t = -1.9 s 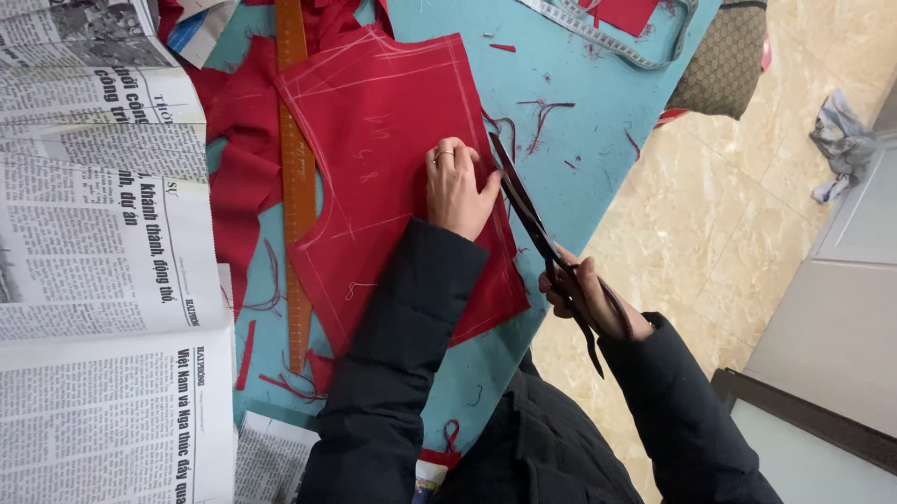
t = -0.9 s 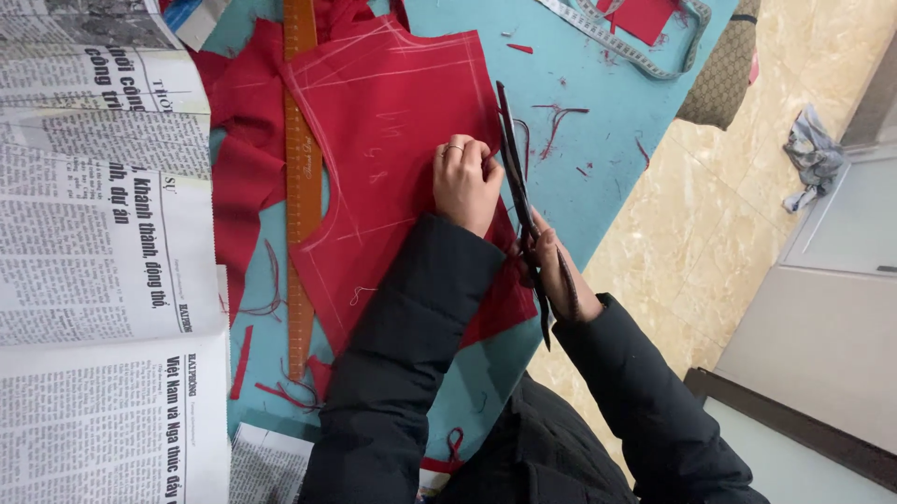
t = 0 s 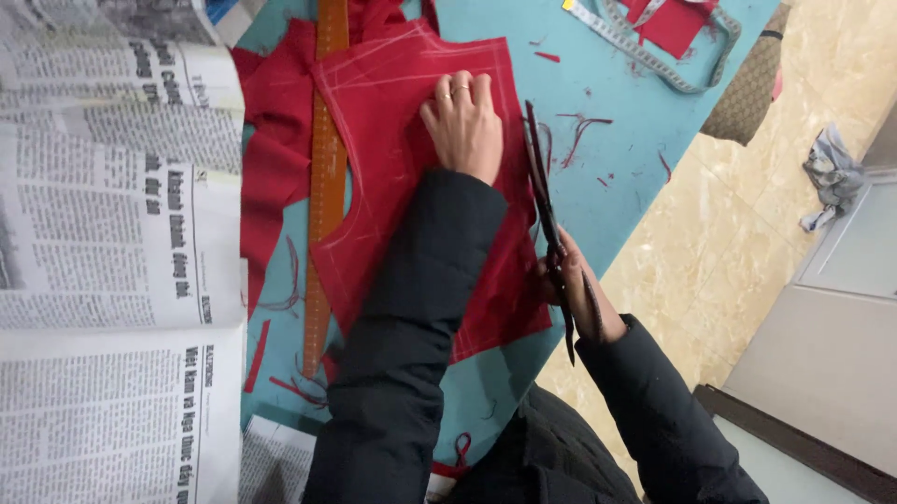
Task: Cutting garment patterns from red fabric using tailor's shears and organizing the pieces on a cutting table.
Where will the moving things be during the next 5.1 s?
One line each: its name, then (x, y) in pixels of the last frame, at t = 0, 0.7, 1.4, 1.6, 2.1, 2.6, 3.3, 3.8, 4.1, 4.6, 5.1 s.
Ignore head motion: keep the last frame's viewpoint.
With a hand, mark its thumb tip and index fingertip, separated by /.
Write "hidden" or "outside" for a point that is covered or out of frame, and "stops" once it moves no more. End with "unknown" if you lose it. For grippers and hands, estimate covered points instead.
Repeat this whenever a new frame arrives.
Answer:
tailor's shears: (549, 231) (563, 241) (590, 248) (602, 248) (611, 301) (598, 303) (562, 243) (536, 207) (534, 205) stops
left hand: (475, 97)/(481, 83) (513, 145)/(503, 134) (509, 151)/(504, 145) (498, 150)/(503, 147) (511, 158)/(510, 151) (519, 177)/(506, 177) (511, 169)/(503, 172) stops
right hand: (573, 257)/(545, 218) (580, 256)/(553, 225) (619, 264)/(586, 233) (656, 258)/(588, 251) (656, 321)/(592, 293) (663, 314)/(581, 290) (581, 259)/(555, 231) (544, 228)/(536, 200) (541, 227)/(532, 197) (541, 227)/(533, 197) (528, 220)/(529, 189)

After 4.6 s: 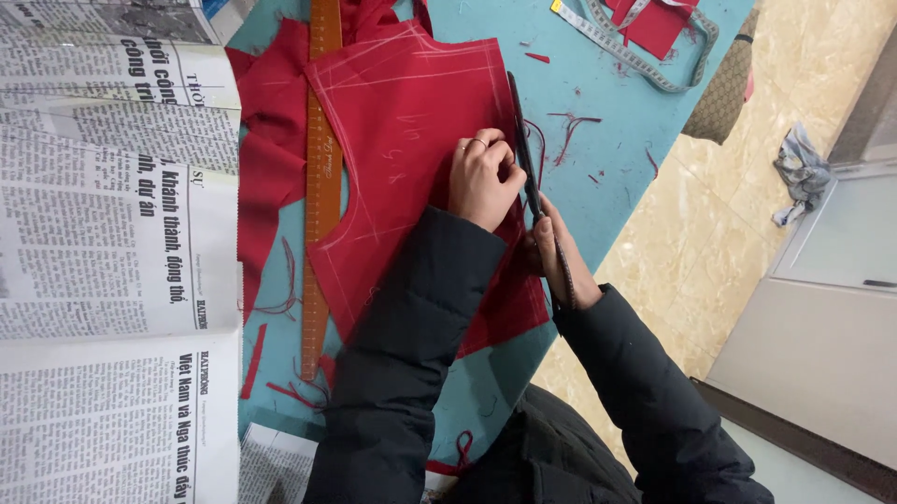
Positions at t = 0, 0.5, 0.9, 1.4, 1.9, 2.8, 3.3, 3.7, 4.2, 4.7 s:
tailor's shears: (534, 200) (531, 198) (531, 196) (530, 186) (525, 164) (525, 160) (522, 152) (523, 153) (522, 150) (544, 159)
right hand: (543, 223)/(532, 195) (530, 217)/(528, 187) (531, 220)/(525, 197) (544, 206)/(525, 185) (528, 192)/(518, 169) (532, 178)/(519, 163) (514, 169)/(510, 155) (517, 174)/(512, 163) (519, 175)/(513, 164) (549, 170)/(526, 193)

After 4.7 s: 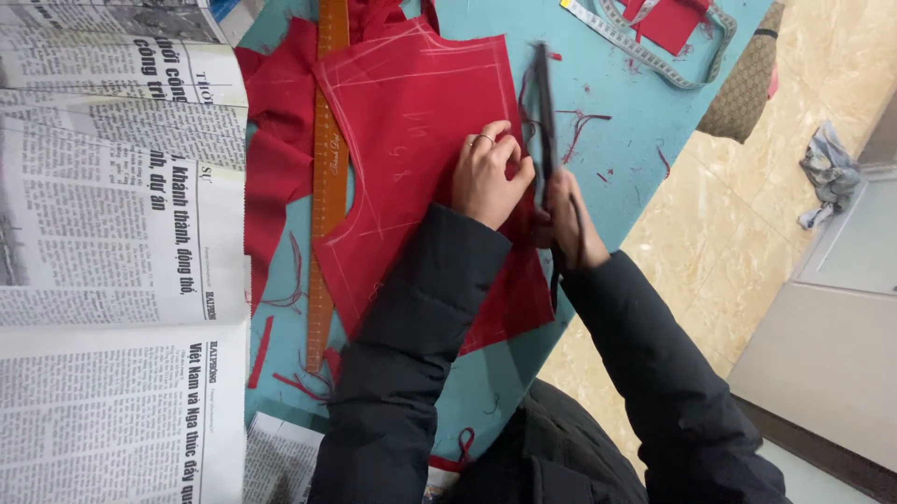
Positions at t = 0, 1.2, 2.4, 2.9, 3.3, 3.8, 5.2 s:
tailor's shears: (549, 157) (793, 129) (673, 254) (669, 282) (642, 232) (608, 53) (600, 41)
chalk-marked red bodice piece: (421, 186) (421, 186) (421, 186) (421, 186) (421, 186) (421, 186) (457, 235)
left hand: (524, 163)/(511, 164) (787, 26)/outside (516, 341)/(526, 323) (509, 314)/(509, 313) (512, 322)/(515, 314) (537, 317)/(533, 310) (569, 328)/(564, 313)
right hand: (553, 167)/(531, 191) (824, 158)/(778, 169) (714, 257)/(654, 254) (710, 293)/(653, 279) (680, 243)/(632, 247) (616, 95)/(614, 36) (574, 282)/(528, 275)

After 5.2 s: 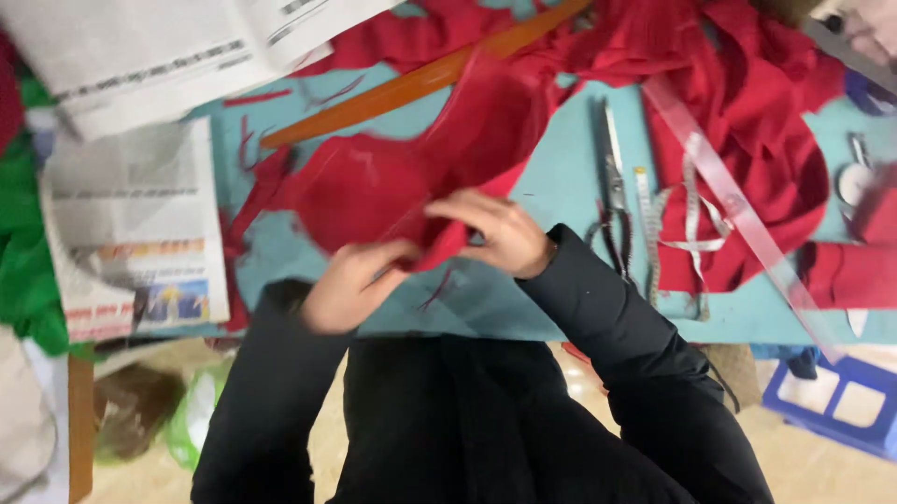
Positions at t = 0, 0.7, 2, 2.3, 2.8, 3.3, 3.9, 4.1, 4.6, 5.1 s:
chalk-marked red bodice piece: (428, 175) (495, 94) (450, 209) stops
folded red fabric piece: (851, 276) (851, 276) (851, 276) (848, 278) outside hidden hidden hidden hidden hidden
left hand: (409, 268)/(418, 259) (329, 147)/(332, 151) (536, 300)/(549, 269) (545, 291)/(553, 257) (518, 285)/(519, 252) (479, 293)/(479, 269) (48, 252)/outside outside outside (291, 80)/(290, 37)
right hand: (445, 253)/(430, 211) (681, 123)/(662, 118) (791, 258)/(816, 254) (875, 301)/(871, 315) outside (788, 95)/(799, 103) (311, 94)/(306, 63) (262, 131)/(256, 98) (201, 111)/(207, 8) (201, 62)/outside

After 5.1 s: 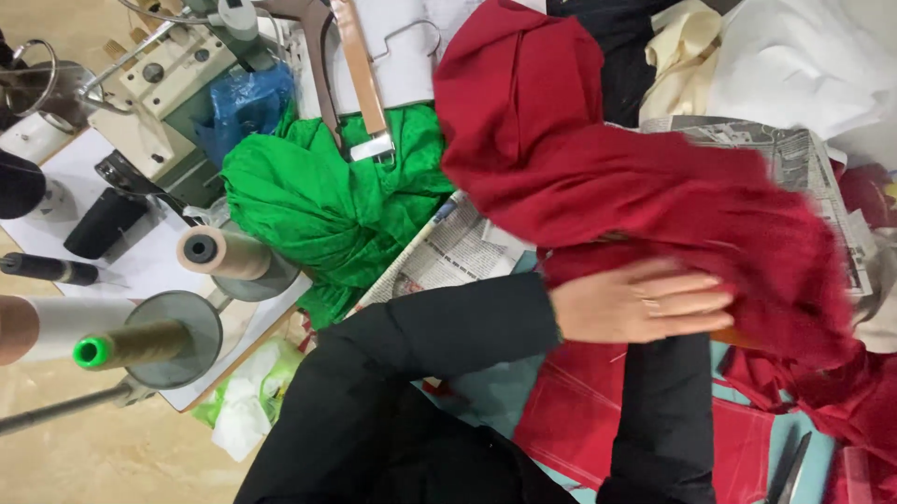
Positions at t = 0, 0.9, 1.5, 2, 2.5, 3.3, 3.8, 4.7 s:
open black-and-white newspaper: (785, 161) (785, 161) (708, 216) (759, 224) (658, 210) (598, 135) (464, 51) (470, 148)
dark red garment: (631, 189) (638, 182) (459, 73) (453, 75) (409, 71) stops
white fabric: (799, 67) (799, 67) (799, 67) (799, 67) (799, 67) (799, 67) (752, 168) (665, 117)
left hand: (676, 317)/(725, 317) (640, 186)/(641, 157) (426, 1)/outside (413, 29)/(376, 25) (595, 123)/(606, 89) (591, 108)/(598, 84) (439, 17)/(427, 18) (636, 156)/(657, 118)
right hand: (577, 229)/(606, 193) (650, 256)/(635, 242) (814, 282)/(804, 276) (645, 185)/(671, 165) (781, 262)/(783, 282) (677, 267)/(701, 239) (722, 194)/(739, 193) (629, 159)/(644, 129)

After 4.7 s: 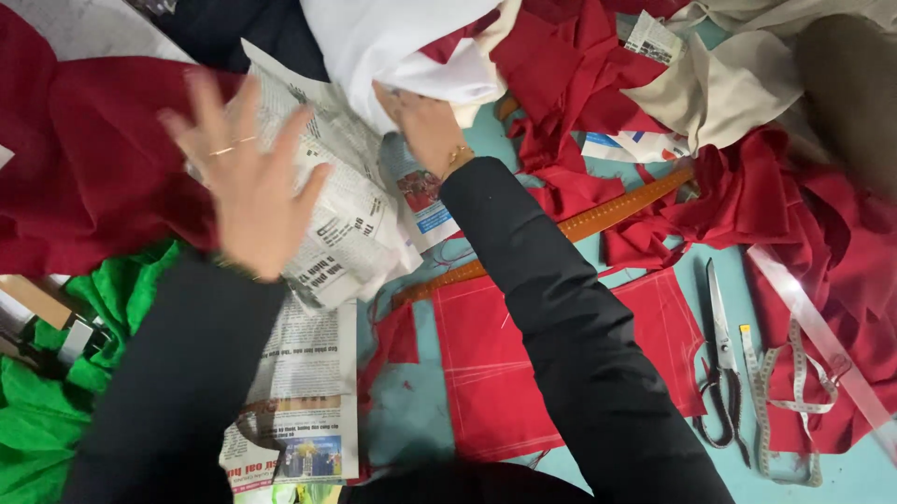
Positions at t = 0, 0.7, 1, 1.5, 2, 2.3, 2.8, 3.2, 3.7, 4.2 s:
white fabric: (392, 49) (415, 57) (412, 94) (413, 102) (424, 201) stops
long red skirt panel: (540, 63) (540, 63) (540, 63) (501, 62) (599, 139) (547, 394) (611, 398) (650, 392) (560, 408) (526, 406)
left hand: (333, 165)/(316, 114) (431, 51)/outside (367, 37)/(354, 20) (346, 33)/(344, 39) (491, 161)/(500, 148) (565, 281)/(587, 280) (557, 311)/(592, 303) (513, 345)/(526, 311) (446, 399)/(439, 374) (440, 370)/(436, 354)
right hand: (395, 114)/(378, 80) (413, 169)/(409, 134) (478, 43)/(485, 12) (473, 72)/(494, 72) (641, 140)/(658, 109) (509, 493)/(509, 464) (634, 400)/(658, 368) (712, 369)/(713, 356) (569, 429)/(573, 401) (566, 358)/(581, 356)

